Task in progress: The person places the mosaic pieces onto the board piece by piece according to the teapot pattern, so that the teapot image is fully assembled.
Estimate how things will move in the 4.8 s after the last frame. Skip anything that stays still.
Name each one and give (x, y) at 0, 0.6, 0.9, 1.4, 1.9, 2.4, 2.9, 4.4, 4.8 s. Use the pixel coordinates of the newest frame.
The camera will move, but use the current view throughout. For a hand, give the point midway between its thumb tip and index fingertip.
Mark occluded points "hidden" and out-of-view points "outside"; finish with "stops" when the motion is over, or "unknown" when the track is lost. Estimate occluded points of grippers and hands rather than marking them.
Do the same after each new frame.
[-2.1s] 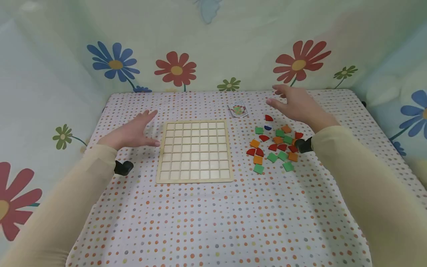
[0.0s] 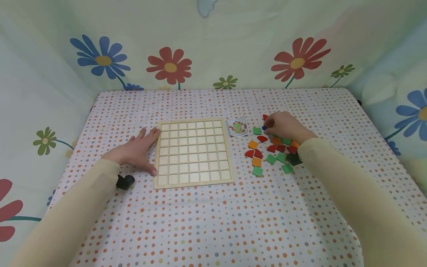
blue semicircle piece: (265, 128) (266, 124) (240, 117) (193, 124) stops
red quarter-circle piece: (262, 139) (262, 139) (262, 139) (262, 139) (262, 139) (262, 139) (262, 139) (247, 126) (184, 132)
right hand: (274, 130) (277, 126) (249, 118) (202, 124) (199, 126) (241, 106) (270, 120) (254, 131) (197, 134)

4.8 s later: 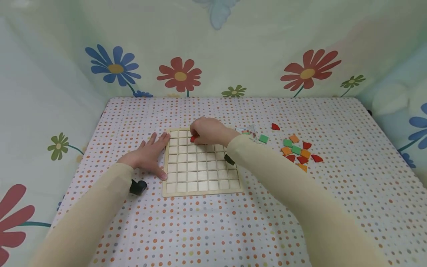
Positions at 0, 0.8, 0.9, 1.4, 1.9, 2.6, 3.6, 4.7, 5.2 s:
orange square piece: (261, 153) (261, 153) (261, 153) (261, 153) (264, 153) (204, 139) stops
right hand: (205, 141) (204, 134) (212, 126) (273, 147) (274, 153) (215, 142) (212, 141) (282, 141) (277, 141)

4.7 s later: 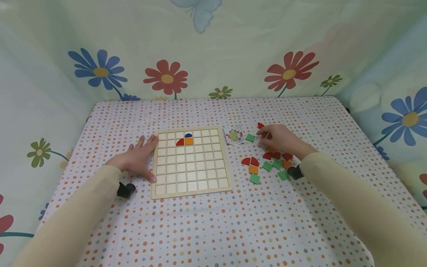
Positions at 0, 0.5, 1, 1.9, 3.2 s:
red quarter-circle piece: (267, 156) (267, 156) (267, 156) (228, 146) (198, 141)
right hand: (268, 139) (263, 139) (277, 157) (238, 149) (203, 133)

